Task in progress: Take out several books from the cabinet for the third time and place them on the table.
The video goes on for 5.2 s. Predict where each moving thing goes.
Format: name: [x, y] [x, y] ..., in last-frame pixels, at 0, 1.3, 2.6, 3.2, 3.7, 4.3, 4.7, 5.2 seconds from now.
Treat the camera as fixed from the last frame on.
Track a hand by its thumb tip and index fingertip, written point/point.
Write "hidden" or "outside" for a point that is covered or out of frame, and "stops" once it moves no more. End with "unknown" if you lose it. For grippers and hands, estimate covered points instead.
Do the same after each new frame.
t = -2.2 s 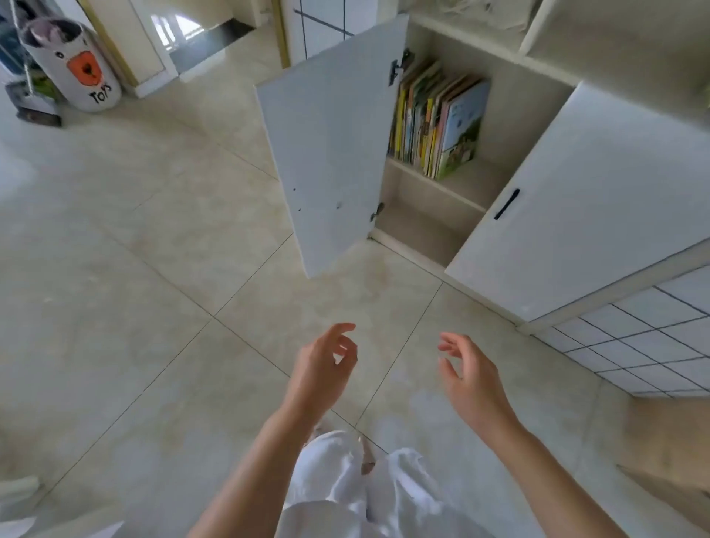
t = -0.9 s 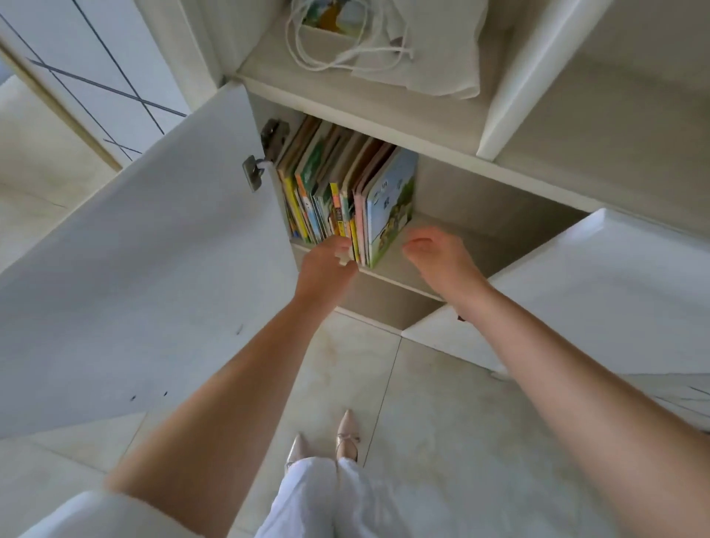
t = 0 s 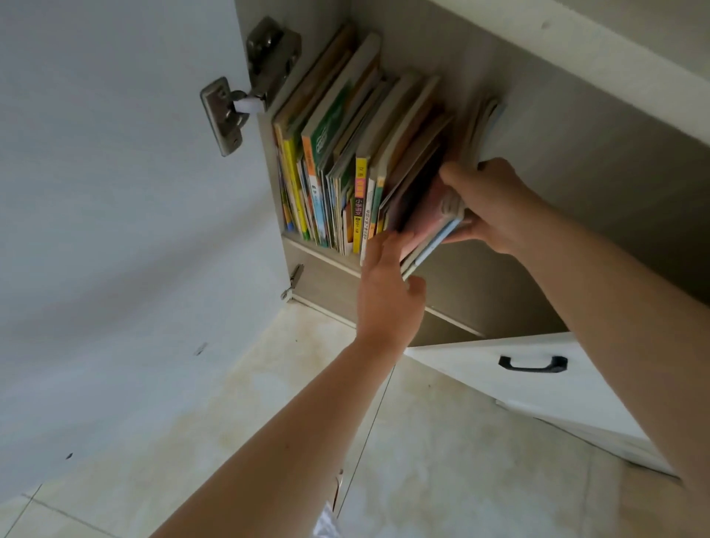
book bunch with blue-green math textbook cover: [446, 194] [449, 246] [425, 277] [377, 499] outside hidden hidden hidden
left hand: [410, 277]/[408, 229] [408, 309]/[404, 267] [366, 306]/[365, 256] outside/[217, 496] outside unknown
right hand: [440, 177]/[442, 192] [421, 252]/[423, 255] [472, 295]/[483, 264] outside/[527, 529] outside unknown

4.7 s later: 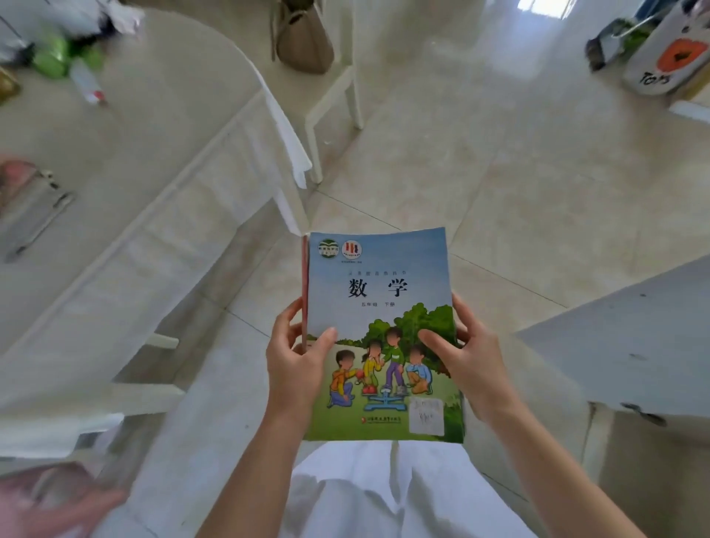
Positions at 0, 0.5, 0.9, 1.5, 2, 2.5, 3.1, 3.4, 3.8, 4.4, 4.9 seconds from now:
book bunch with blue-green math textbook cover: [380, 335] [187, 308] [133, 243] [35, 218] outside outside [7, 210] [17, 216] outside outside outside
left hand: [334, 326]/[308, 297] [141, 326]/[106, 314] [95, 269]/[60, 266] [11, 243]/outside outside outside outside [1, 251]/outside outside outside outside
right hand: [421, 333]/[438, 285] [227, 291]/[218, 250] [161, 220]/[147, 189] [64, 198]/[41, 163] [16, 182]/outside [48, 189]/[9, 161] [44, 193]/[25, 177] [52, 193]/[44, 183] [41, 183]/[19, 171] outside outside

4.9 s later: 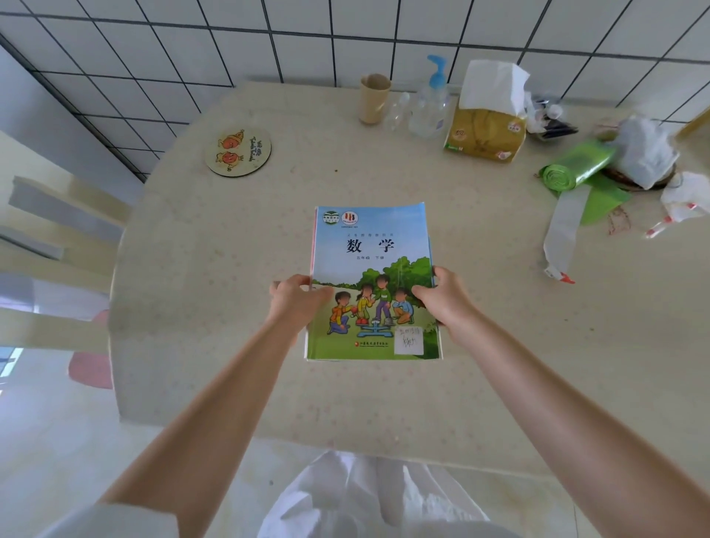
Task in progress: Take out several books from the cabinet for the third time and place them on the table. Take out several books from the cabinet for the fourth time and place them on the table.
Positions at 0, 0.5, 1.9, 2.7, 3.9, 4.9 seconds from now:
left hand: [332, 286]/[319, 280] [333, 295]/[326, 285] outside outside unknown
right hand: [413, 287]/[412, 279] [426, 298]/[428, 282] outside unknown

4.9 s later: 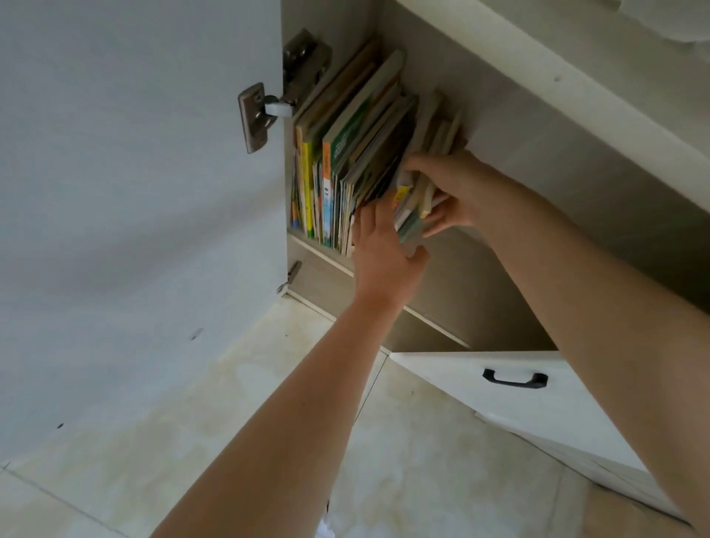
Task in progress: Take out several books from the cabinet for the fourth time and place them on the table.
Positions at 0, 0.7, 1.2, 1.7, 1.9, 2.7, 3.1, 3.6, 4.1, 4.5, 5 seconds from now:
book bunch with orange covers: [427, 166] [444, 193] [424, 264] [409, 281] [407, 291] [384, 354] [344, 514] outside hidden hidden hidden
left hand: [419, 241]/[395, 185] [418, 255]/[400, 214] [400, 318]/[382, 275] [378, 312]/[362, 274] [374, 314]/[360, 278] [351, 411]/[330, 352] outside unknown
right hand: [394, 174]/[403, 183] [416, 184]/[443, 179] [390, 271]/[437, 260] [431, 302]/[444, 243] [427, 297]/[426, 248] [448, 382]/[443, 321] outside/[429, 456] unknown

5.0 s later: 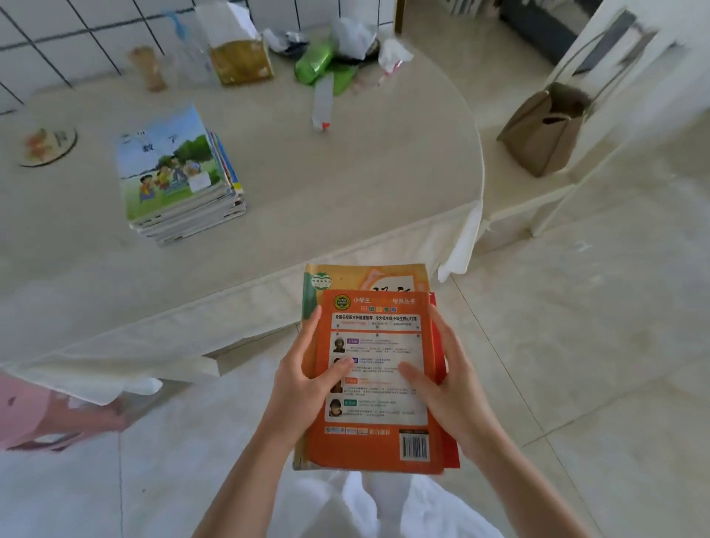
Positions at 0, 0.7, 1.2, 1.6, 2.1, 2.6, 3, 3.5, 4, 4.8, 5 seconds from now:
book bunch with orange covers: [375, 369] [338, 250] [318, 208] [319, 208] [325, 202] [312, 188] [297, 181] [294, 191] [288, 192] [276, 181] [276, 181]
left hand: [354, 358]/[321, 305] [307, 214]/[252, 185] [284, 176]/[271, 164] [285, 188]/[263, 165] [299, 186]/[276, 176] [285, 169]/[257, 151] [272, 145]/[255, 148] [263, 153]/[236, 160] [258, 155]/[229, 159] [283, 155]/[276, 145] [296, 176]/[293, 166]
right hand: [404, 365]/[427, 308] [350, 196]/[379, 174] [329, 178]/[329, 154] [334, 186]/[334, 168] [330, 181]/[330, 164] [316, 139]/[320, 127] [294, 125]/[309, 128] [287, 131]/[302, 132] [290, 138]/[303, 136] [329, 152]/[328, 143] [337, 165]/[335, 155]

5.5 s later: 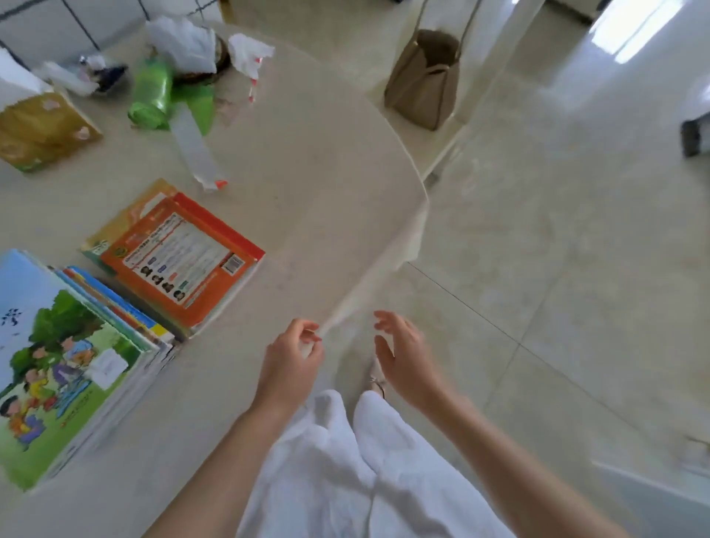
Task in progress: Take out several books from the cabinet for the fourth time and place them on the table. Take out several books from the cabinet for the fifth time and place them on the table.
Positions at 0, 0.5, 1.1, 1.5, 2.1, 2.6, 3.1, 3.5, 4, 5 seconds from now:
left hand: [317, 344]/[318, 329] [494, 423]/[505, 412] outside outside outside outside outside outside outside outside
right hand: [381, 337]/[376, 315] [552, 497]/[559, 473] outside outside outside outside outside outside outside outside

